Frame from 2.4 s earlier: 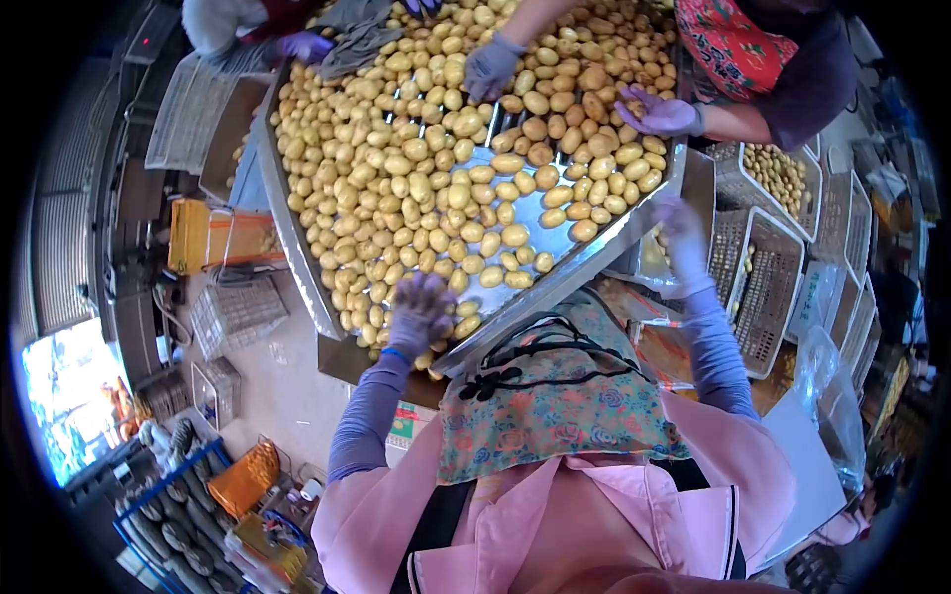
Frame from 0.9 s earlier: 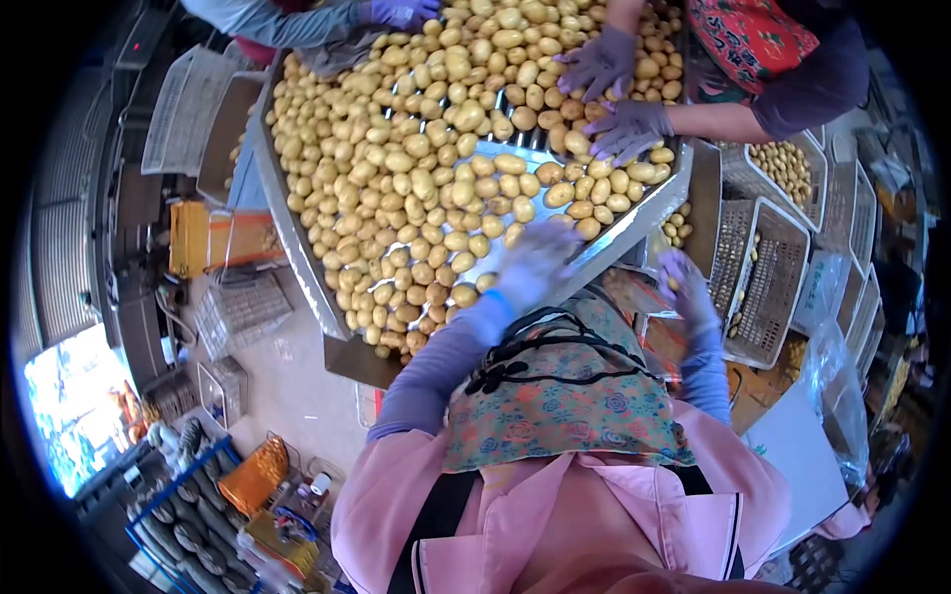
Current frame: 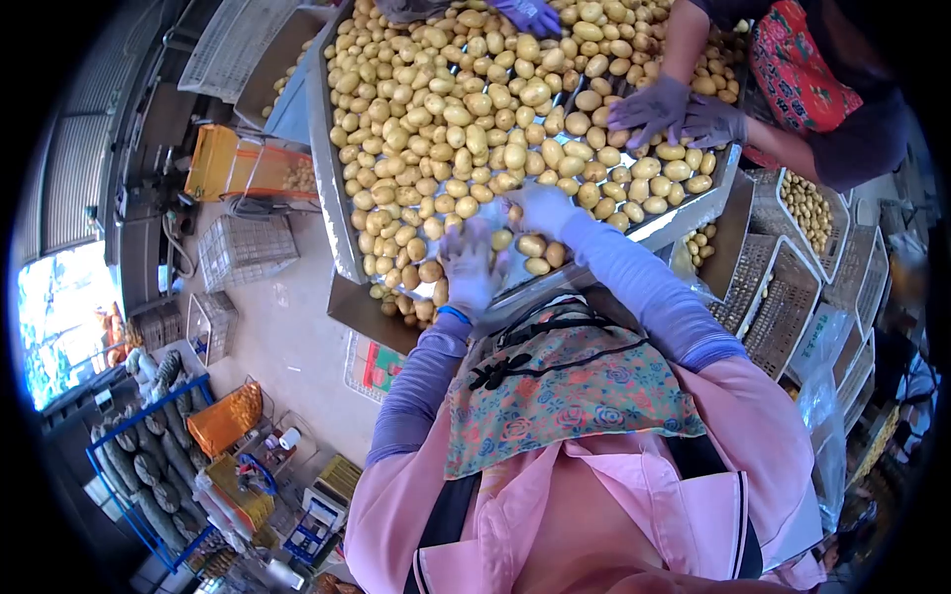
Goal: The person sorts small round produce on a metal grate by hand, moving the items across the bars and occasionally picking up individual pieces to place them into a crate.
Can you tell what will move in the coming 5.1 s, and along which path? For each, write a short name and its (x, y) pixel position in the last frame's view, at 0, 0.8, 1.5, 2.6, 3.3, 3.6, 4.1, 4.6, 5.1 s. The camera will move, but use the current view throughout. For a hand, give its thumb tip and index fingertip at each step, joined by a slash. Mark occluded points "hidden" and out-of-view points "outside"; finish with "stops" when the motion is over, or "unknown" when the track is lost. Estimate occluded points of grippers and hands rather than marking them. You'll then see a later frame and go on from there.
left hand: (495, 253)/(473, 221) (498, 262)/(494, 226) (553, 244)/(539, 204) (449, 266)/(436, 237) (460, 188)/(435, 165) (523, 217)/(514, 186) (519, 168)/(524, 144) (493, 140)/(485, 127) (550, 214)/(558, 186)
right hand: (519, 215)/(512, 199) (638, 211)/(636, 198) (625, 147)/(628, 130) (521, 255)/(506, 220) (462, 155)/(458, 129) (579, 137)/(575, 104) (581, 179)/(594, 146) (746, 278)/(758, 269) (687, 319)/(688, 312)

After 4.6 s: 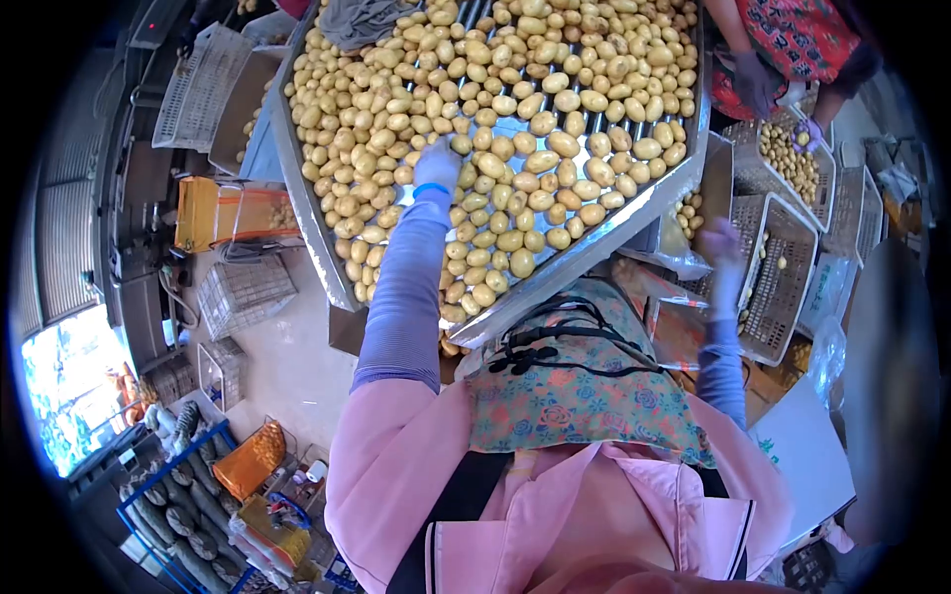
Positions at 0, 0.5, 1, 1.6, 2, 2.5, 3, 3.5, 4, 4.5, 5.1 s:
left hand: (458, 153)/(448, 141) (526, 217)/(529, 187) (483, 276)/(484, 242) (452, 275)/(431, 245) (429, 193)/(402, 172) (490, 236)/(472, 202) (485, 275)/(465, 241) (484, 151)/(482, 137) (523, 181)/(514, 155) (492, 169)/(490, 154) (472, 285)/(465, 255)
right hand: (735, 245)/(745, 233) (681, 297)/(681, 289) (771, 242)/(763, 228) (539, 204)/(524, 184) (643, 260)/(630, 243) (561, 216)/(550, 167) (530, 189)/(525, 167) (711, 222)/(732, 208) (568, 209)/(560, 192) (667, 310)/(673, 284) (782, 273)/(771, 259)

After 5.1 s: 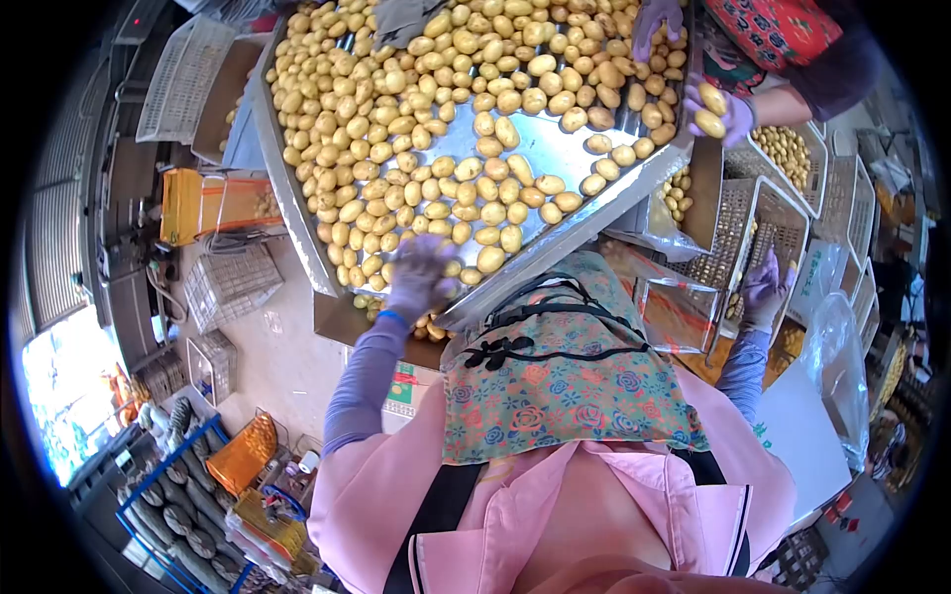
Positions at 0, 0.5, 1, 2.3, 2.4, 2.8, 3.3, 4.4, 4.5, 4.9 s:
left hand: (455, 265)/(447, 235) (479, 251)/(463, 215) (464, 160)/(429, 145) (400, 263)/(377, 238) (381, 240)/(349, 224) (458, 248)/(445, 223) (457, 151)/(443, 128) (560, 257)/(560, 217) (486, 267)/(483, 231) (514, 215)/(490, 181)
right hand: (775, 251)/(764, 237) (516, 168)/(521, 141) (644, 190)/(646, 165) (487, 224)/(471, 194) (467, 248)/(451, 225) (555, 203)/(540, 178) (544, 224)/(537, 202) (643, 258)/(633, 246) (670, 296)/(661, 291) (617, 193)/(611, 174)

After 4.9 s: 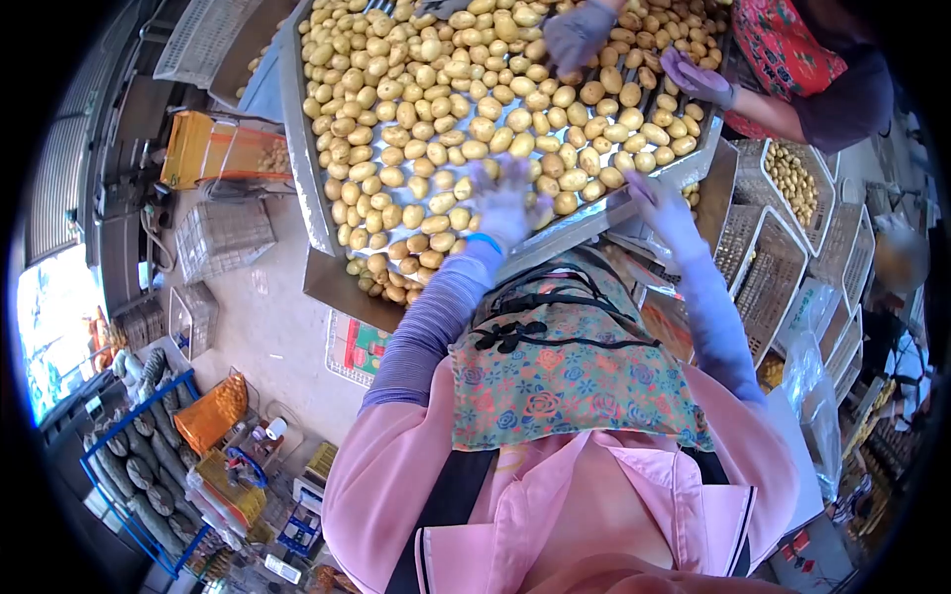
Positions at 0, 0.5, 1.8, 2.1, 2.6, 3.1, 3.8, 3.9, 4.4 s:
small yellow potato: hidden hidden hidden hidden hidden hidden (521, 134) (530, 141) (866, 259)
left hand: (529, 197)/(510, 161) (406, 200)/(377, 180) (471, 209)/(455, 176) (473, 168)/(443, 137) (479, 152)/(439, 129) (422, 221)/(395, 200) (514, 184)/(484, 145) (496, 212)/(479, 173) (530, 177)/(520, 136)
right hand: (635, 191)/(632, 173) (597, 156)/(599, 136) (508, 227)/(489, 209) (575, 141)/(573, 115) (717, 198)/(731, 186) (508, 201)/(494, 193) (528, 135)/(515, 118) (530, 143)/(518, 125) (813, 225)/(827, 227)

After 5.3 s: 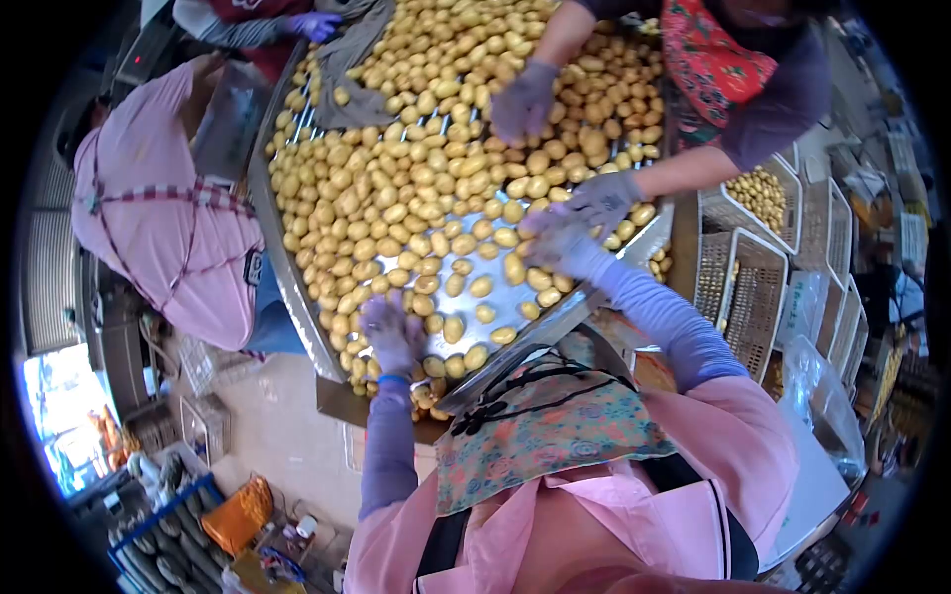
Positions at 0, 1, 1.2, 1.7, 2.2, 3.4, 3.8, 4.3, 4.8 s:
left hand: (422, 327)/(404, 301) (461, 244)/(455, 226) (477, 234)/(471, 219) (429, 250)/(424, 243) (554, 328)/(558, 296) (412, 327)/(381, 301) (478, 272)/(456, 243) (369, 354)/(343, 333) (476, 331)/(463, 306)
right hand: (528, 273)/(513, 261) (485, 335)/(463, 320) (518, 305)/(507, 287) (645, 359)/(638, 344) (676, 290)/(656, 282) (505, 267)/(498, 251) (506, 222)/(507, 187) (468, 361)/(435, 330) (515, 312)/(479, 286)

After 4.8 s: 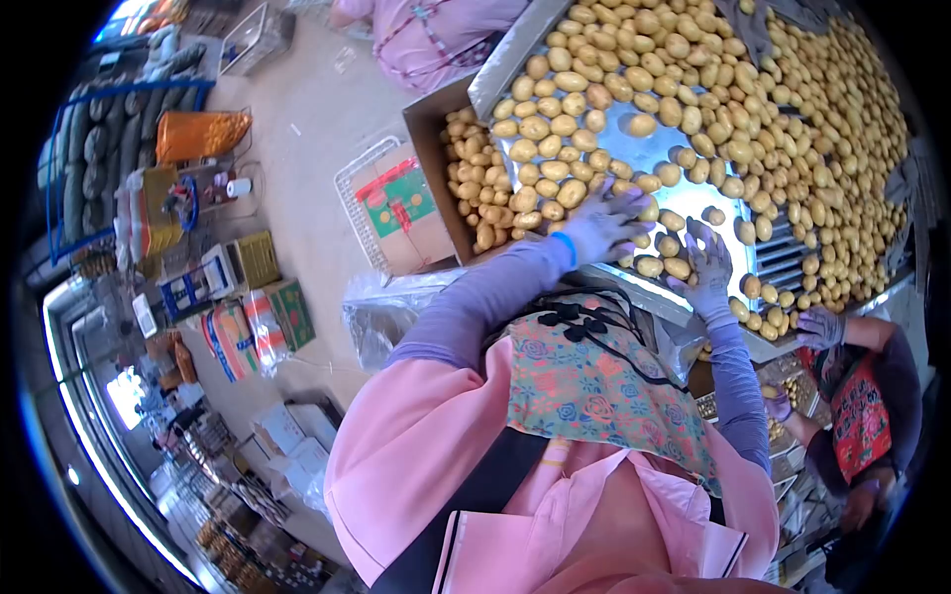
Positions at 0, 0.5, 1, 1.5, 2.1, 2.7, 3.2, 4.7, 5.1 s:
open cardboard box of potatoes: (468, 175) (468, 175) (463, 179) (464, 177) (392, 212) (385, 198) stops
plastic-lined white box: (394, 312) (404, 342) (387, 335) (409, 327) (391, 340) (390, 398) (453, 353) (468, 191) (461, 147)
left hand: (638, 243)/(657, 219) (478, 298)/(470, 284) (420, 358)/(415, 368) (448, 354)/(457, 353) (424, 375)/(432, 378) (355, 442)/(353, 444) (391, 361)/(392, 360) (449, 197)/(423, 178) (626, 207)/(641, 172)
right hand: (668, 270)/(682, 226) (575, 227)/(558, 183) (431, 230)/(447, 212) (417, 206)/(426, 207) (349, 250)/(365, 251) (486, 202)/(472, 181) (512, 210)/(505, 190) (630, 253)/(629, 228) (634, 261)/(635, 243)

